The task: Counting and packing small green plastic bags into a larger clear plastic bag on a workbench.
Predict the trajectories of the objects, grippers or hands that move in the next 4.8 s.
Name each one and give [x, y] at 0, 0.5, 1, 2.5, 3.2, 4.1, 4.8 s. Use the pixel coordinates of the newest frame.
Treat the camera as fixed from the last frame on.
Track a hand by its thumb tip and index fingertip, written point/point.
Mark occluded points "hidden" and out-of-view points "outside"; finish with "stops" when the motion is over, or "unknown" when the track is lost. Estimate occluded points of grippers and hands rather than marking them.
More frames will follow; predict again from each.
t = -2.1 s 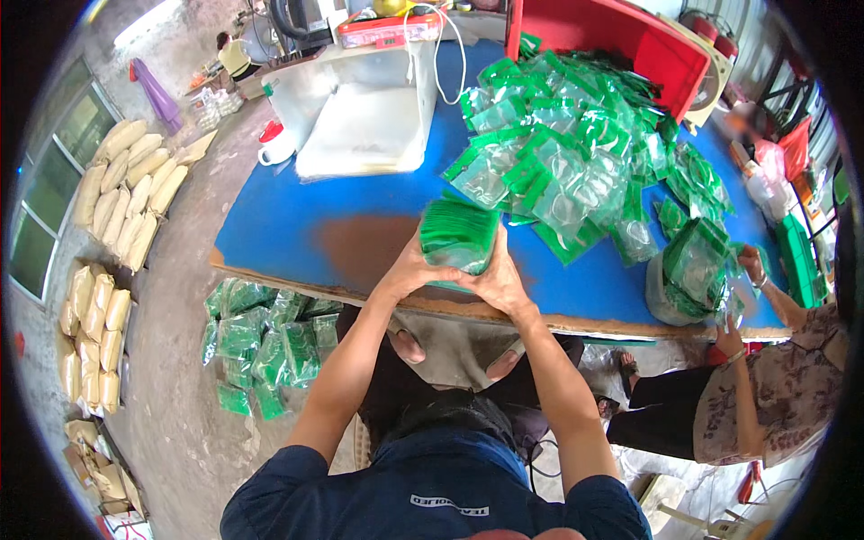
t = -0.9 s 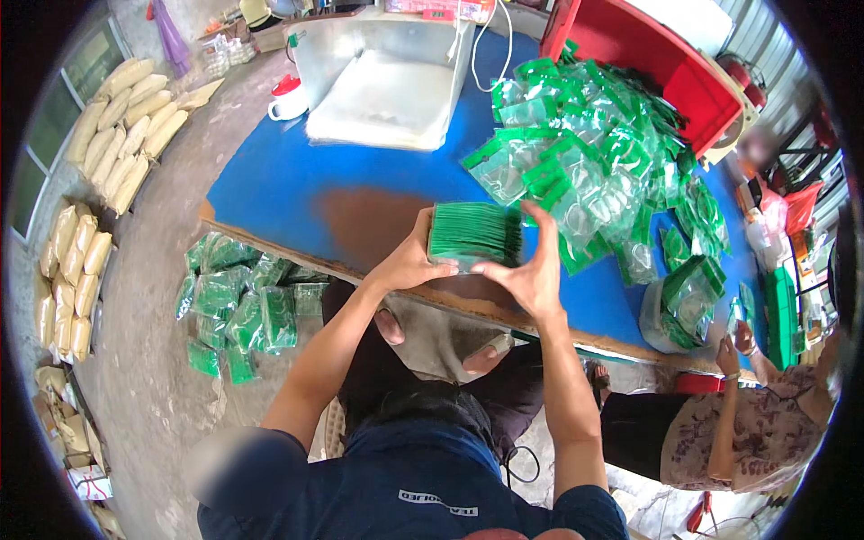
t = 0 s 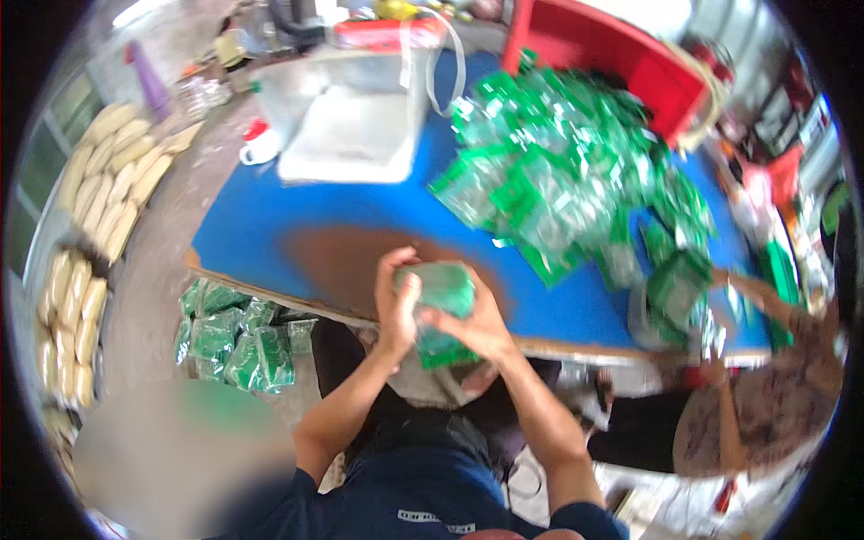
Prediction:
stack of small green bags: [439, 310] [514, 302] [502, 298] [442, 282] [442, 304] [431, 305] [432, 290]
large clear plastic bag: [351, 134] [347, 145] [358, 140] [427, 277] [439, 320] [450, 305] [450, 318]
left hand: [414, 277]/[410, 252] [351, 162]/[337, 163] [331, 135]/[323, 149] [494, 306]/[483, 307] [532, 235]/[541, 209] [336, 243]/[321, 226] [391, 282]/[395, 277]
right hand: [424, 315]/[440, 265] [550, 291]/[533, 277] [537, 288]/[519, 279] [458, 278]/[443, 265] [442, 270]/[432, 254] [440, 272]/[426, 262] [510, 271]/[452, 258]

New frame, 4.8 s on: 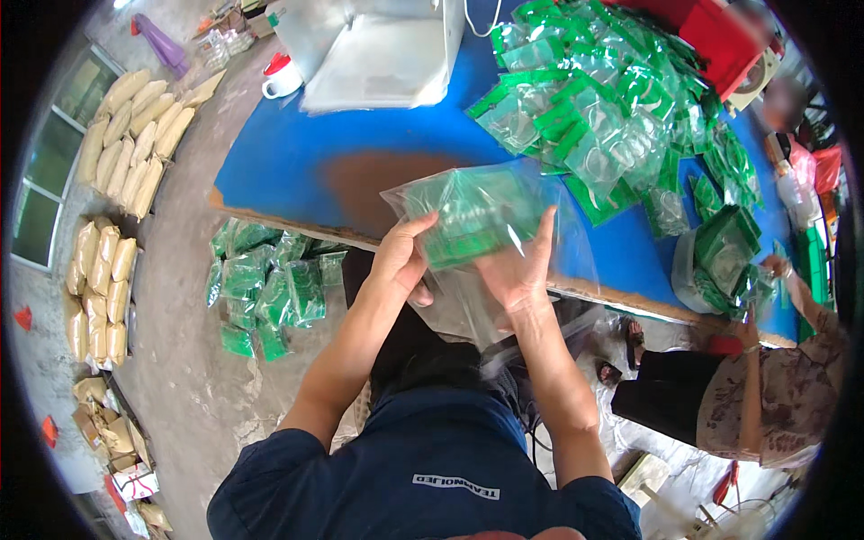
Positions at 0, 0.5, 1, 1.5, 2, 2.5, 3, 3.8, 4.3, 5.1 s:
stack of small green bags: [475, 219] [479, 223] [470, 220] [478, 210] [485, 215] [479, 215] [483, 210] [504, 176] [488, 189] [476, 210]
large clear plastic bag: [493, 250] [492, 264] [485, 254] [479, 247] [485, 247] [484, 248] [492, 241] [539, 231] [525, 242] [486, 249]
left hand: [430, 209]/[436, 205] [420, 205]/[435, 207] [414, 221]/[421, 212] [432, 211]/[438, 197] [459, 189]/[471, 160] [424, 217]/[419, 210] [441, 276]/[438, 273] [439, 224]/[476, 212] [412, 197]/[437, 190] [434, 180]/[447, 167]
right hand: [559, 204]/[498, 186] [530, 213]/[483, 209] [509, 194]/[489, 206] [517, 240]/[521, 218] [521, 337]/[511, 332] [487, 193]/[507, 156] [569, 225]/[591, 235] [572, 92]/[570, 105] [603, 141]/[604, 153] [586, 235]/[585, 239]

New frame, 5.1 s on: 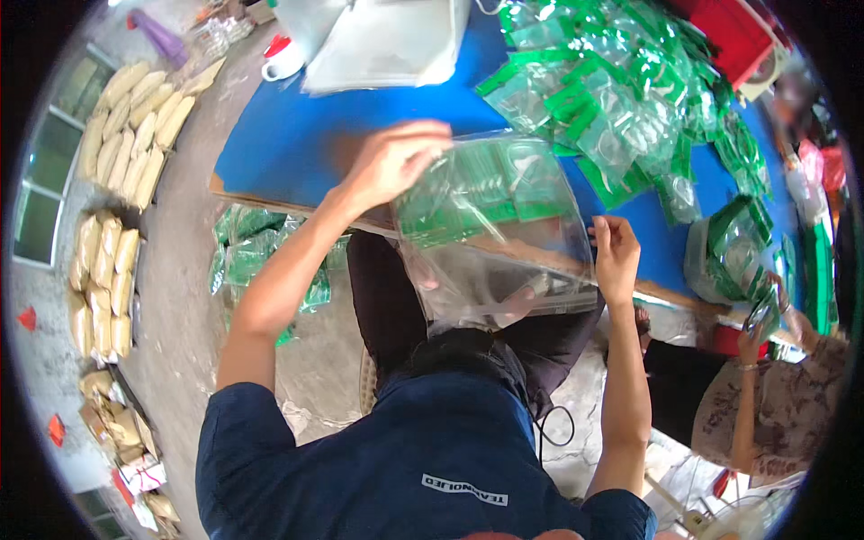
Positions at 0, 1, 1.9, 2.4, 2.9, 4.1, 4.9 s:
stack of small green bags: [483, 189] [491, 183] [472, 120] [470, 179] [408, 130] stops
large clear plastic bag: [493, 229] [496, 229] [465, 84] [479, 221] [424, 157] stops
stack of small green bags: [740, 243] [740, 243] [740, 243] [740, 243] [740, 243] [560, 187] [576, 178]
left hand: [439, 158]/[452, 145] [413, 282]/[416, 294] [313, 29]/[324, 32] [373, 186]/[373, 174] [485, 191]/[501, 155] [538, 218]/[534, 136] [568, 229]/[559, 138]
right hand: [596, 217]/[596, 222] [604, 297]/[599, 265] [591, 16]/[583, 23] [614, 269]/[605, 247] [727, 229]/[754, 200] [556, 232]/[580, 160] [556, 227]/[606, 170]

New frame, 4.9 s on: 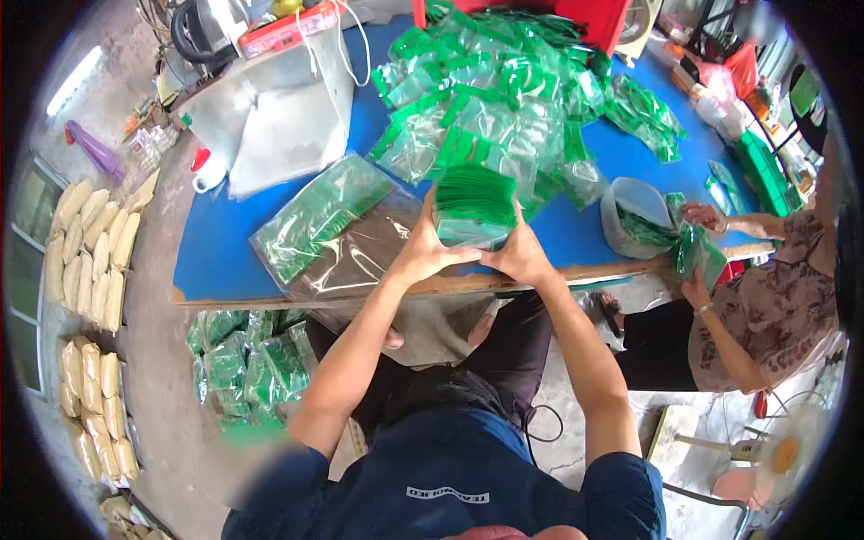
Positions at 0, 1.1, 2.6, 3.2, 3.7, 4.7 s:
stack of small green bags: [324, 213] [324, 213] [324, 213] [314, 236] [338, 230] [345, 234]
large clear plastic bag: [340, 232] [340, 232] [338, 242] [337, 253] [361, 239] [382, 241]
stack of small green bags: [474, 209] [439, 282] [422, 295] [371, 225] [365, 232] [371, 251]
left hand: [479, 256]/[448, 181] [419, 273]/[441, 234] [351, 269]/[347, 265] [420, 250]/[417, 243] [309, 206]/[315, 193] [385, 249]/[378, 207]
right hand: [471, 258]/[501, 191] [485, 277]/[426, 289] [440, 286]/[446, 245] [370, 211]/[380, 200] [385, 209]/[403, 196] [504, 288]/[507, 265]

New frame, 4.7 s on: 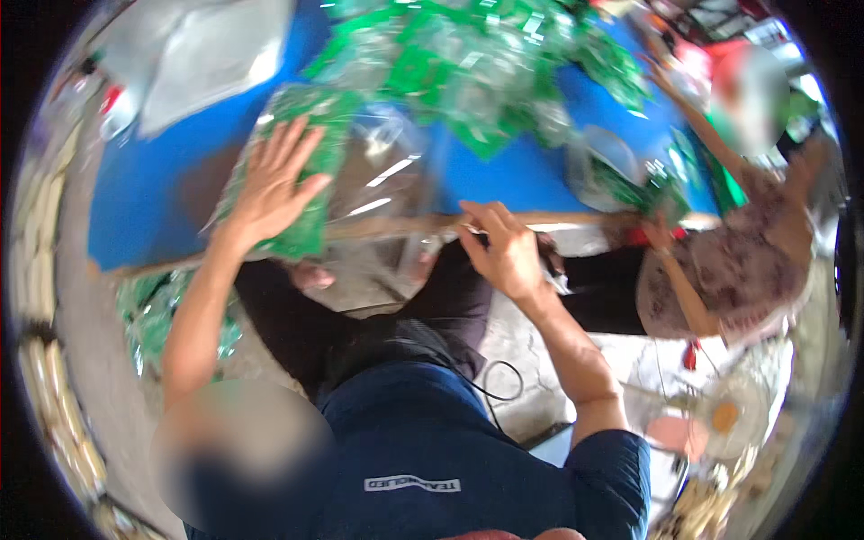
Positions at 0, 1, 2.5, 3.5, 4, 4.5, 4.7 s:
stack of small green bags: [274, 165] [198, 159] stops
large clear plastic bag: [321, 173] [229, 189] stops
stack of small green bags: [305, 185] [221, 169] stops
stack of small green bags: [618, 186] [615, 131] [388, 150] [384, 162] [396, 210] [403, 251] [407, 259]
left hand: [322, 181]/[315, 130] [295, 196]/[241, 94] [385, 197]/[355, 112] [370, 167]/[333, 123] [358, 202]/[364, 175] [374, 265]/[410, 247] [373, 272]/[416, 258]
right hand: [463, 229]/[468, 203] [633, 114]/[623, 107] [393, 205]/[418, 127] [400, 206]/[422, 172] [461, 129]/[385, 173] [404, 226]/[393, 201] [404, 236]/[397, 200]

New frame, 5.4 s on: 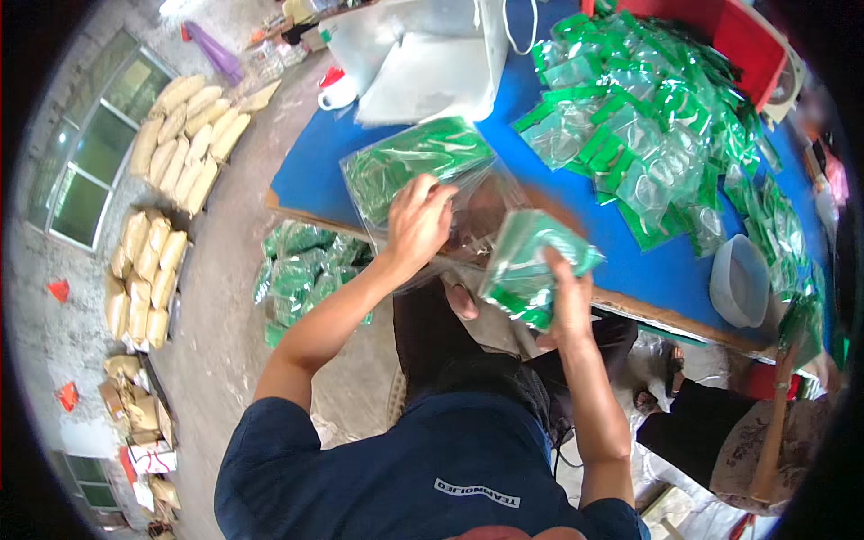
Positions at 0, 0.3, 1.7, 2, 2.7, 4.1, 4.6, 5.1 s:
large clear plastic bag: [432, 196] [428, 200] [493, 213] [491, 218] [508, 225] [512, 222] [507, 228] [512, 223]
stack of small green bags: [536, 267] [467, 232] [490, 191] [491, 202] [508, 226] [500, 216] [493, 216] [502, 211]
left hand: [450, 203]/[456, 190] [455, 176]/[453, 169] [458, 167]/[474, 162] [464, 188]/[470, 168] [485, 212]/[486, 180] [492, 174]/[490, 156] [479, 201]/[474, 151] [480, 207]/[480, 154]
right hand: [547, 248]/[546, 237] [469, 210]/[468, 205] [550, 153]/[493, 147] [528, 156]/[482, 165] [540, 207]/[535, 223] [547, 182]/[551, 198] [545, 200]/[541, 211] [549, 195]/[551, 211]

